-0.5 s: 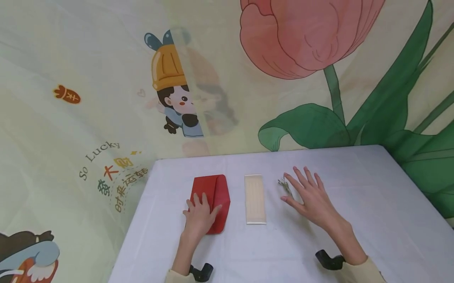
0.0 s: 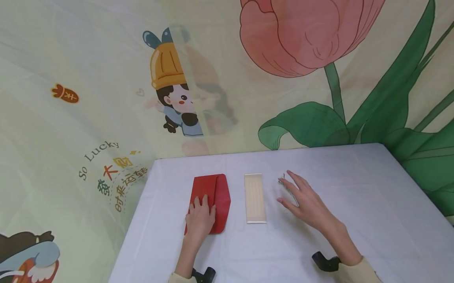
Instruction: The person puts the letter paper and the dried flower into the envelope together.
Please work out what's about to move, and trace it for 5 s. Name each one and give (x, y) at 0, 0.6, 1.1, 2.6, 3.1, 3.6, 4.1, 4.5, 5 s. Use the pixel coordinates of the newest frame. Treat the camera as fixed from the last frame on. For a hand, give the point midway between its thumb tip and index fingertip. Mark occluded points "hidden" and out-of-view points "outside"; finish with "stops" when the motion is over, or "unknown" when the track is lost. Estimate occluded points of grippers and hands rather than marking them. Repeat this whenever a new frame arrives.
left hand: (208, 204) (208, 203) (208, 204) (208, 203) (210, 201) (211, 207) (215, 214) (214, 221) (215, 221)
right hand: (278, 192) (265, 199) (250, 206) (218, 212) stops

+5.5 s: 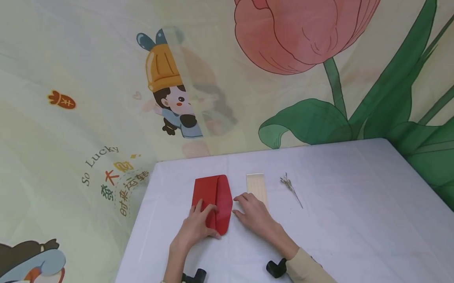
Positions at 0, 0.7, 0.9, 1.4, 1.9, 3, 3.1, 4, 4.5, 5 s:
folded cream letter paper: (258, 194) (255, 197) (255, 197) (253, 197) (255, 197) (255, 201) (255, 201) (249, 202) (243, 201) (235, 202)
right hand: (232, 207) (253, 197) (255, 197) (254, 199) (258, 195) (260, 196) (260, 196) (255, 195) (248, 195) (239, 196)

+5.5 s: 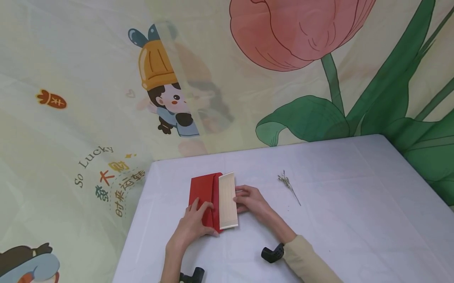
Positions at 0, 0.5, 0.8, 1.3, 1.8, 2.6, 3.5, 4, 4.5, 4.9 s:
folded cream letter paper: (228, 201) (225, 202) (222, 203) (220, 204) (218, 204) (216, 202) (214, 201) (213, 203) hidden hidden
right hand: (232, 195) (229, 197) (226, 198) (223, 201) (221, 200) (218, 197) (215, 198) (214, 200) (219, 201) (235, 198)

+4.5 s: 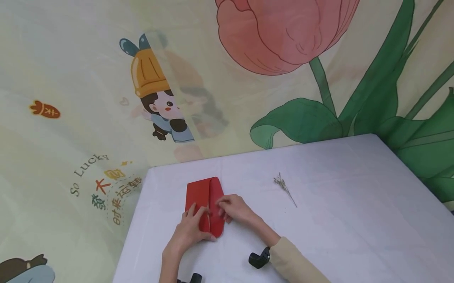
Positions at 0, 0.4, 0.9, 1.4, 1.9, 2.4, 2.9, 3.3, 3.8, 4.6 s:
dried flower sprig: (286, 189) (286, 189) (286, 189) (286, 189) (286, 189) (275, 188) (277, 187) (279, 187) (277, 189) (270, 190)
right hand: (215, 205) (231, 201) (251, 198) (266, 192) (277, 189) (283, 187) (284, 190) (284, 193) (283, 194) (273, 196)

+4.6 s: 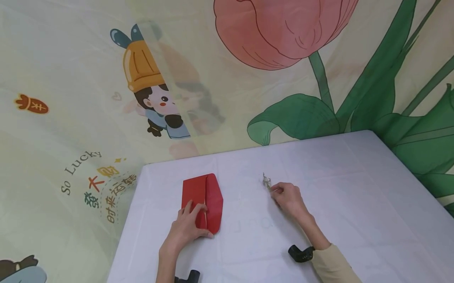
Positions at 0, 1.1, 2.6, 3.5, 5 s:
dried flower sprig: (270, 190) (254, 195) (229, 196) (221, 200) (213, 196)
right hand: (271, 193) (254, 198) (229, 199) (222, 202) (211, 199)

